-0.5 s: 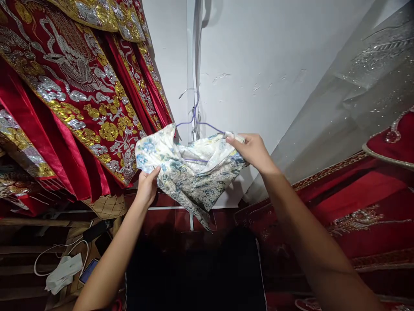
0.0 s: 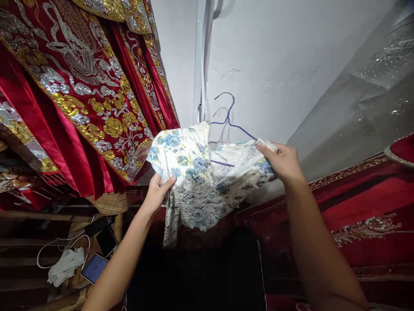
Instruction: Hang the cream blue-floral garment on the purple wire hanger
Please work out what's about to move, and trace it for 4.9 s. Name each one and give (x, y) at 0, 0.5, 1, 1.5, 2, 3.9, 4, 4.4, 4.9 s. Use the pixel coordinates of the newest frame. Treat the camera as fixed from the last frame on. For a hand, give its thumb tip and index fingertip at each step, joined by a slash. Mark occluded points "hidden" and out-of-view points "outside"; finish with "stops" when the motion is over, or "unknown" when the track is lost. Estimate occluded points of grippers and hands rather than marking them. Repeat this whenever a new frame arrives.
cream blue-floral garment: (201, 179) (193, 191) (191, 183) (192, 181) (208, 182) (212, 215) (212, 212) (190, 203) (191, 192)
purple wire hanger: (226, 135) (204, 143) (211, 140) stops
left hand: (176, 177)/(174, 166) (165, 185)/(161, 178) (186, 204)/(182, 192) (188, 206)/(177, 193) (206, 206)/(208, 209) (200, 207)/(200, 212) (198, 210)/(195, 216) (164, 192)/(157, 202) (155, 175)/(158, 173)
right hand: (257, 145)/(257, 151) (237, 151)/(240, 158) (211, 192)/(205, 205) (203, 202)/(200, 215) (213, 144)/(211, 154) (213, 185)/(212, 182) (216, 175)/(214, 172) (214, 166)/(211, 164) (218, 171)/(223, 176)

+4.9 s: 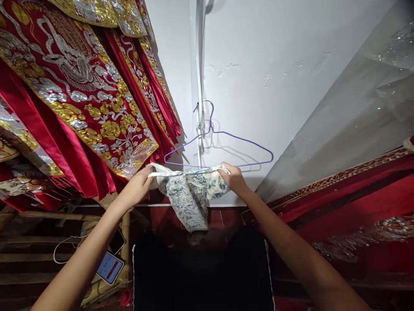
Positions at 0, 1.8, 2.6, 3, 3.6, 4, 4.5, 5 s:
cream blue-floral garment: (191, 192) (205, 183) (219, 226) (158, 238) (213, 174) (212, 178) (200, 178) (193, 172)
purple wire hanger: (213, 144) (213, 144) (192, 175) (166, 184) (199, 126) (194, 142) stops
left hand: (155, 176)/(158, 174) (172, 141)/(172, 141) (200, 145)/(194, 170) (151, 120)/(167, 159) (174, 132)/(178, 125) (178, 164)/(164, 157) (194, 173)/(191, 179) (195, 191)/(192, 196)
right hand: (219, 170)/(225, 175) (248, 155)/(237, 167) (234, 255)/(226, 236) (213, 167)/(210, 166) (246, 126)/(248, 129) (248, 153)/(248, 157) (225, 157)/(224, 142) (205, 194)/(201, 199)

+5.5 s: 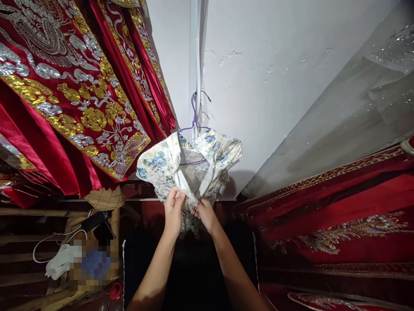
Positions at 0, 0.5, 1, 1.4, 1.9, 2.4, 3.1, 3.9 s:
cream blue-floral garment: (190, 173) (197, 170) (199, 168) (198, 169) (197, 173) (194, 175) (191, 166) (195, 212)
left hand: (185, 194)/(185, 194) (195, 204)/(198, 203) (192, 204)/(196, 209) (191, 205)/(197, 204) (190, 204)/(194, 204) (187, 169)/(190, 154) (141, 156)/(146, 160) (186, 195)/(192, 197)
right hand: (193, 199)/(194, 207) (196, 202)/(198, 207) (191, 200)/(195, 209) (191, 205)/(193, 211) (197, 180)/(198, 188) (197, 156)/(196, 164) (193, 183)/(194, 191) (192, 185)/(188, 180)

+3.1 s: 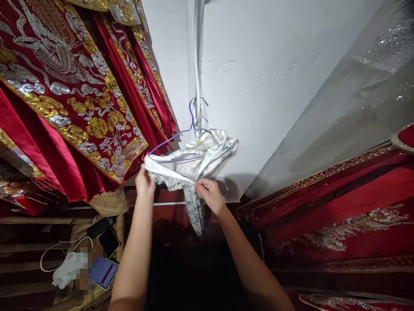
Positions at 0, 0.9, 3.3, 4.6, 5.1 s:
cream blue-floral garment: (194, 168) (201, 214) (204, 188) (174, 234) (204, 176)
purple wire hanger: (193, 140) (193, 140) (193, 140) (184, 191) (211, 119)
left hand: (145, 161)/(150, 165) (190, 197)/(197, 199) (156, 155)/(156, 154) (211, 178)/(217, 157) (169, 183)/(171, 175)
right hand: (196, 186)/(198, 193) (196, 187)/(191, 182) unknown

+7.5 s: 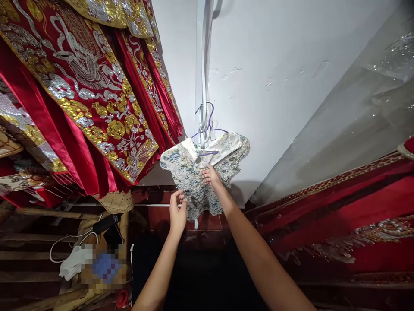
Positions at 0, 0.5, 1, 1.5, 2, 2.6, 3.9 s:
cream blue-floral garment: (203, 171) (199, 171) (196, 176) (207, 176) (211, 180) (197, 175) (198, 203)
left hand: (186, 199)/(183, 193) (190, 204)/(189, 197) (201, 206)/(202, 200) (200, 204)/(201, 206) (203, 187)/(205, 183) (153, 151)/(159, 155) (173, 202)/(176, 200)
right hand: (205, 166)/(202, 174) (202, 185)/(203, 188) (201, 196)/(202, 202) (202, 183)/(204, 190) (210, 156)/(211, 164) (206, 182)/(208, 191) (211, 170)/(206, 163)

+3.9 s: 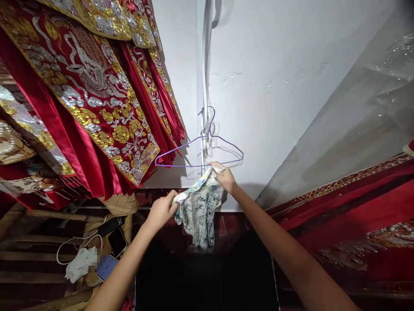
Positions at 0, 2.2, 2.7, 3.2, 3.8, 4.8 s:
cream blue-floral garment: (201, 206) (208, 186) (201, 207) (191, 206) (207, 185) (192, 181)
purple wire hanger: (207, 147) (207, 147) (198, 154) (174, 166) (202, 143) (202, 143)
left hand: (175, 204)/(179, 202) (172, 145)/(169, 151) (209, 165)/(211, 162) (169, 158)/(168, 161) (195, 175)/(190, 172) (194, 195)/(195, 206)

